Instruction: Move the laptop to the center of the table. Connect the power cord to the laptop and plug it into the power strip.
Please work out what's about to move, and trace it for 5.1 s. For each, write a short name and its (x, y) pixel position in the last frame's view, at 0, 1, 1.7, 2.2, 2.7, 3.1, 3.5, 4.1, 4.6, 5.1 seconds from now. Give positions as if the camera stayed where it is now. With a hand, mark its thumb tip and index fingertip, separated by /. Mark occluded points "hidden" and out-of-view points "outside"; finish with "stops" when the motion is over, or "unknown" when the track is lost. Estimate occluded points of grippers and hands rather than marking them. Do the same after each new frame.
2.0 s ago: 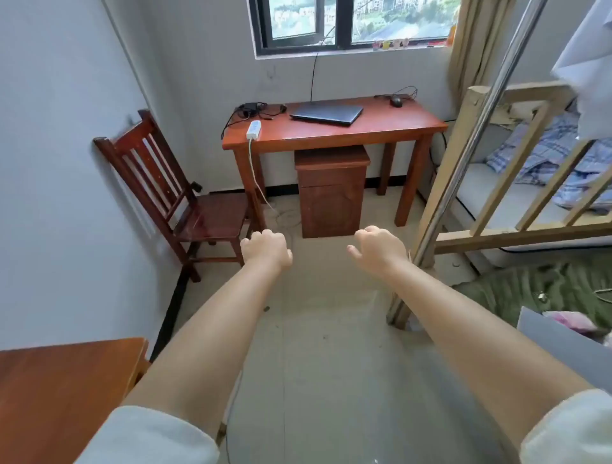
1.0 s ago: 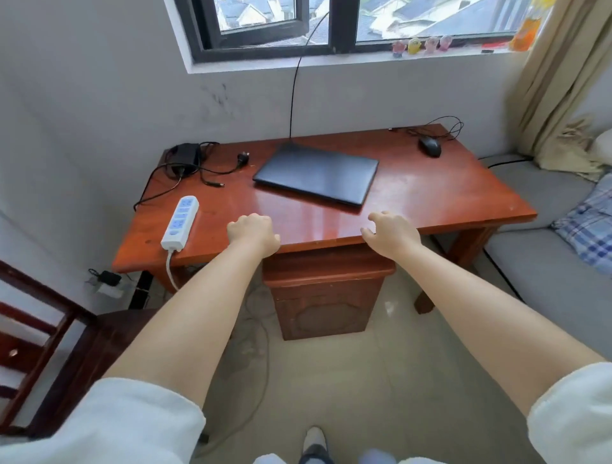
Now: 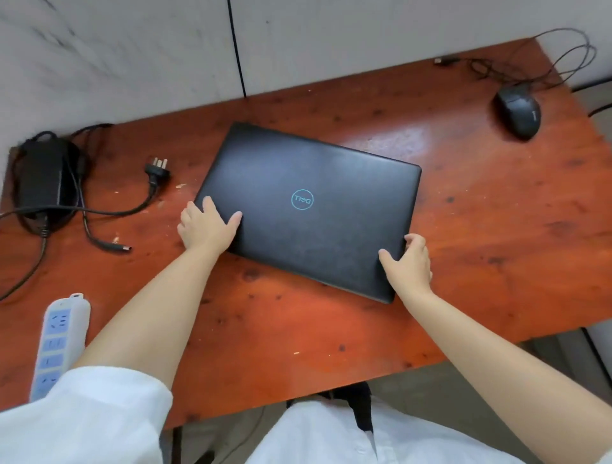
black Dell laptop: (308, 206) (324, 233) stops
black power cord with adapter: (46, 179) (46, 179) (46, 179) (46, 179) (46, 179) (46, 179) (35, 176) (21, 178) (32, 177) (24, 171)
left hand: (236, 213)/(203, 200) (250, 258)/(214, 276) (256, 264)/(221, 281) (227, 270)/(202, 260) (139, 226)/(127, 205) (132, 203)/(133, 191) (90, 244)/(100, 242) (60, 286)/(79, 278) (100, 239)/(115, 230) (184, 205)/(187, 206)
right hand: (382, 249)/(406, 237) (421, 227)/(423, 230) (427, 229)/(435, 220) (361, 241)/(360, 217) (218, 211)/(231, 184) (224, 201)/(236, 176) (226, 199)/(237, 175) (225, 200)/(236, 178) (228, 203)/(237, 179) (222, 199)/(241, 185)

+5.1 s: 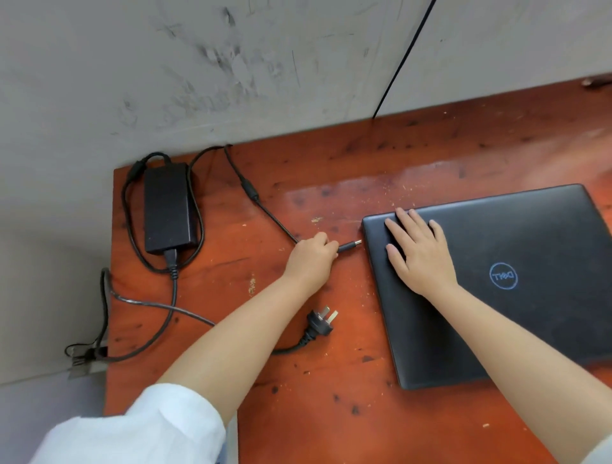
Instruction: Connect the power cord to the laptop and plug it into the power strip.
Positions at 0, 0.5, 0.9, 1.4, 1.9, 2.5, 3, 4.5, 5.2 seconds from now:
black power cord with adapter: (169, 208) (172, 206) (174, 206) (174, 205) (184, 202) (169, 231) (147, 238) (157, 230) (162, 219)
left hand: (332, 245)/(327, 244) (331, 240)/(329, 239) (334, 237)/(333, 233) (327, 258)/(331, 249) (332, 254)/(330, 251) (258, 345)/(247, 325) (218, 417)/(198, 386) (154, 396)/(165, 388) (176, 385)/(164, 377)
right hand: (389, 243)/(390, 223) (391, 245)/(390, 230) (391, 243)/(390, 228) (389, 244)/(390, 228) (391, 245)/(389, 228) (389, 250)/(388, 227) (316, 349)/(297, 318) (285, 393)/(295, 352) (286, 394)/(296, 353)

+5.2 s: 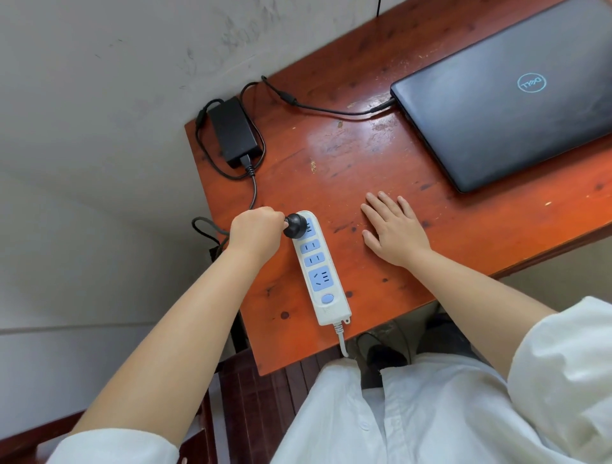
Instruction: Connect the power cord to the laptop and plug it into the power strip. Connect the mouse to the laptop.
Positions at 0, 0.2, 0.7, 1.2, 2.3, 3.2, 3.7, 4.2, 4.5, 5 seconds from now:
black power cord with adapter: (234, 130) (232, 131) (230, 130) (232, 129) (233, 129) outside stops
left hand: (281, 216)/(269, 222) (280, 216)/(271, 219) (284, 210)/(283, 210) (291, 217)/(291, 220) (295, 243)/(291, 240) outside outside (592, 5)/(562, 4) (579, 27)/(551, 24) (582, 26)/(555, 21)
right hand: (364, 229)/(363, 202) (363, 228)/(363, 202) (364, 228)/(363, 201) (363, 229)/(363, 202) (378, 206)/(368, 184) outside outside outside outside outside

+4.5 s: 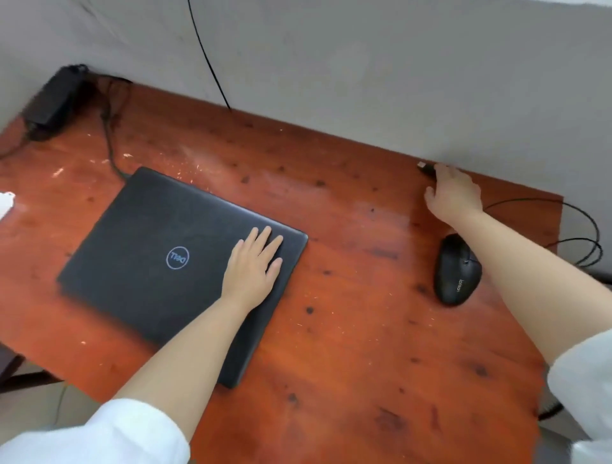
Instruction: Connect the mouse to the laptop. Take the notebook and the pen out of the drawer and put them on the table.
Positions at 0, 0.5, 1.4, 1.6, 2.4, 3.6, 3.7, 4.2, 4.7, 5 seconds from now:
black wired mouse: (457, 270) (452, 283) (429, 272) (431, 272) (429, 271) (400, 282) (378, 306) (321, 362) (304, 392) (304, 392)
left hand: (275, 255)/(274, 232) (276, 256)/(274, 233) (274, 253)/(275, 232) (273, 254)/(275, 233) (272, 256)/(273, 235) (275, 255)/(275, 233) (275, 255)/(275, 234) (212, 315)/(225, 287) (104, 399)/(124, 370) (47, 450)/(70, 417)
right hand: (434, 187)/(441, 171) (382, 208)/(382, 205) (320, 277)/(322, 275) (321, 276)/(321, 275) (314, 282)/(317, 287) (382, 291)/(392, 261) (358, 308)/(368, 281) (296, 360)/(318, 341) outside/(196, 451) outside

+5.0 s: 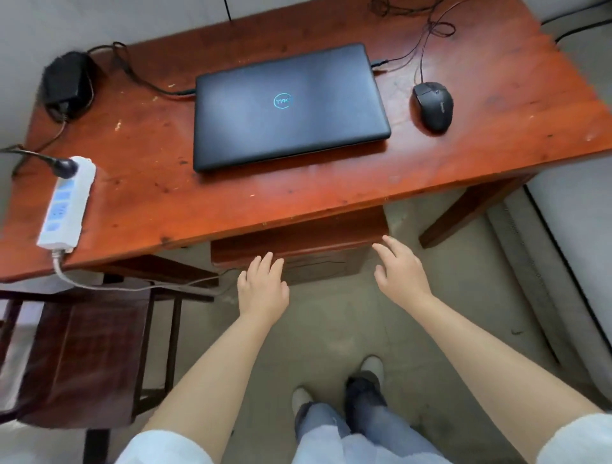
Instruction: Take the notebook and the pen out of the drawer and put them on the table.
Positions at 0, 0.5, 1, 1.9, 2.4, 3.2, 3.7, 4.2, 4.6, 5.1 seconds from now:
red-brown wooden drawer: (311, 260) (311, 260) (304, 248) (312, 274) (311, 288) (312, 294) stops
gray ring-bound notebook: hidden hidden hidden (292, 306) (292, 306) (300, 288) (303, 282) (304, 282) (306, 298) (297, 312)
black pen: hidden hidden hidden hidden hidden (308, 291) (338, 261) (339, 256) (350, 271) (344, 272)
left hand: (281, 278)/(278, 254) (254, 289)/(241, 275) (259, 263)/(224, 257) (249, 284)/(229, 285) (275, 300)/(267, 293) (283, 279)/(273, 266) (288, 279)/(272, 268) (282, 271)/(272, 269) (301, 299)/(291, 264) (287, 296)/(281, 284)
right hand: (380, 265)/(376, 244) (353, 276)/(359, 263) (352, 242)/(376, 237) (383, 270)/(383, 264) (329, 289)/(347, 272) (316, 286)/(319, 284) (334, 274)/(343, 267) (330, 271)/(340, 264) (333, 276)/(344, 278) (328, 263)/(334, 266)

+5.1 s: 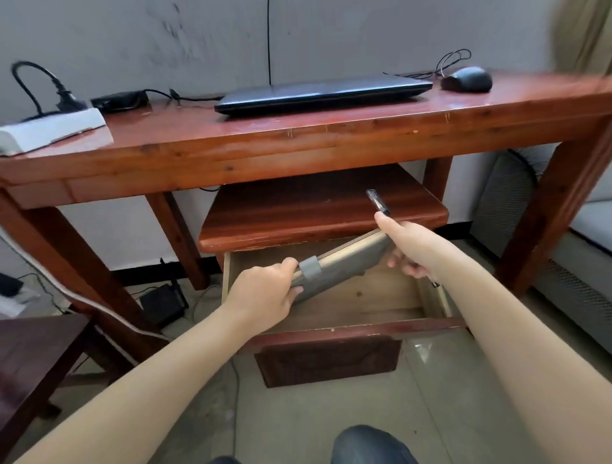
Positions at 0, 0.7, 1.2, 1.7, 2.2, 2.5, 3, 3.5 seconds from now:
red-brown wooden drawer: (344, 334) (343, 334) (337, 288) (330, 258) (324, 256) (324, 256) (324, 256) hidden
gray ring-bound notebook: (330, 265) (297, 276) (275, 233) (263, 206) outside outside outside (113, 8)
black pen: (400, 234) (355, 355) (332, 337) (317, 301) (314, 279) (270, 102) (250, 23) (271, 78)
left hand: (307, 278)/(299, 261) (266, 275)/(251, 260) (231, 236)/(233, 227) (224, 222)/(224, 213) (146, 120)/(143, 125) outside outside/(45, 3) (179, 114)/(169, 96)
right hand: (374, 213)/(382, 235) (360, 363)/(365, 360) (349, 338)/(334, 303) (323, 293)/(313, 266) (303, 282)/(298, 293) (258, 110)/(256, 119) (236, 8)/(238, 28) (260, 72)/(259, 79)

